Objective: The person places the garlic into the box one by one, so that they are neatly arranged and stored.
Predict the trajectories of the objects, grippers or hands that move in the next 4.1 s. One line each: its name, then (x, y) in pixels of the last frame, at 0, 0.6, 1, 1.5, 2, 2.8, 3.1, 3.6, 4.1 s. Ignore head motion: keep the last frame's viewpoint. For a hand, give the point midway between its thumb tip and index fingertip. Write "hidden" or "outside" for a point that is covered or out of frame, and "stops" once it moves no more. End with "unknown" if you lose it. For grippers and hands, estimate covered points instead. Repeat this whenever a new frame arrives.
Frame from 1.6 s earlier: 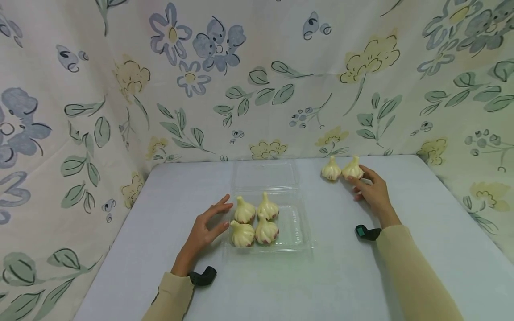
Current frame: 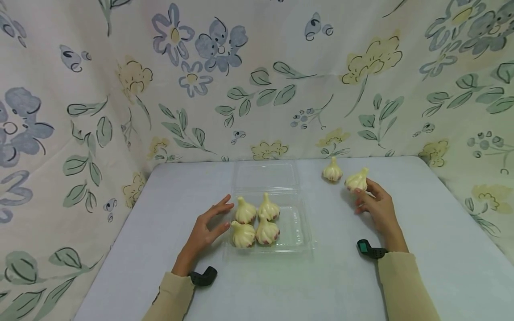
garlic bulb: (357, 181) (340, 181) (326, 184) (312, 187) (304, 192) (296, 195) (291, 200) (289, 206) (289, 209)
right hand: (357, 184) (343, 186) (328, 186) (314, 191) (305, 195) (298, 197) (293, 202) (291, 209) (289, 211)

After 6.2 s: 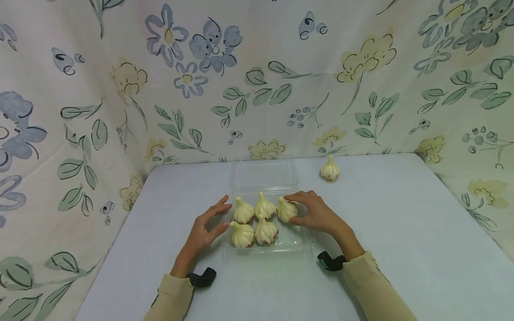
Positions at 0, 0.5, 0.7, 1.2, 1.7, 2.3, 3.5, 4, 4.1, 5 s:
right hand: (286, 211) (287, 208) (289, 205) (303, 189) (320, 189) (330, 186) (337, 183) (338, 178) (337, 177) (332, 170)

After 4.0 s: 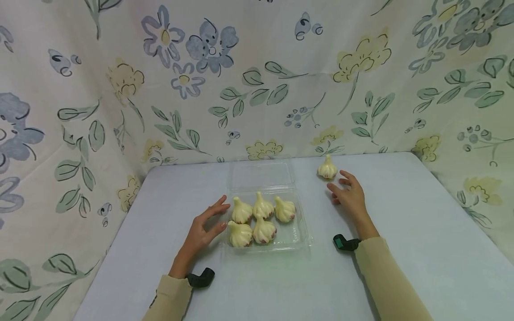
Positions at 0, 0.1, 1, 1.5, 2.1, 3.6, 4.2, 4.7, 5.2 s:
garlic bulb: (327, 169) (327, 169) (327, 168) (326, 167) (327, 168) (328, 175) (328, 183) (326, 183) (322, 184)
right hand: (335, 177) (334, 176) (329, 169) (326, 168) (328, 169) (330, 177) (328, 184) (328, 185) (323, 186)

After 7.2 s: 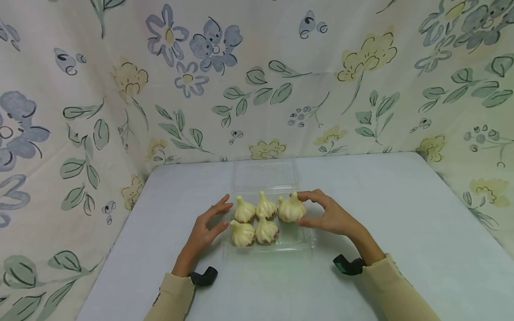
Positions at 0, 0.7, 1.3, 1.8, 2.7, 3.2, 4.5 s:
garlic bulb: (292, 210) (290, 220) (290, 225) stops
right hand: (295, 212) (293, 224) (292, 228) (291, 230) (290, 230) (290, 230) (294, 204)

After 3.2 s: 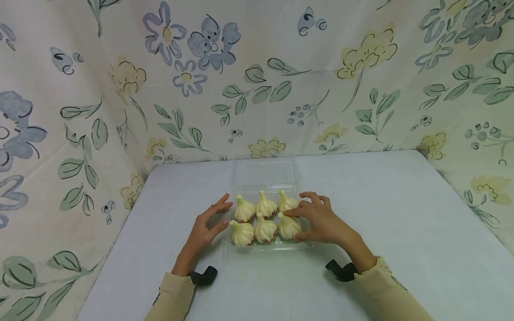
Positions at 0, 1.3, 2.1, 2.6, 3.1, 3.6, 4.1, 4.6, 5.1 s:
right hand: (290, 229) (294, 203) (306, 193) (305, 185) (301, 178) (296, 173) (296, 172) stops

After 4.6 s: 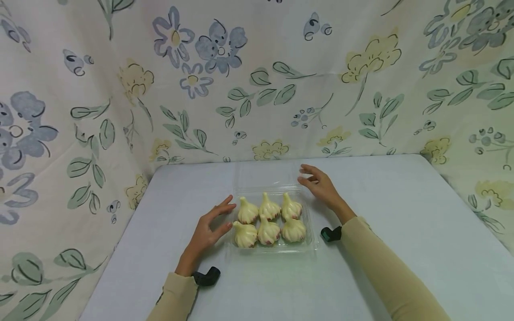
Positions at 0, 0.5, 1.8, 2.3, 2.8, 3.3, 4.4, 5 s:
clear plastic clamshell box: (270, 205) (270, 202) (270, 198) (270, 201) (270, 208) (270, 217) (272, 221) (271, 222)
left hand: (232, 216) (232, 216) (232, 216) (232, 217) (232, 216) (230, 216) (224, 207) (229, 211)
right hand: (300, 172) (300, 170) (305, 172) (307, 179) (310, 190) (312, 199) (313, 210) (310, 208)

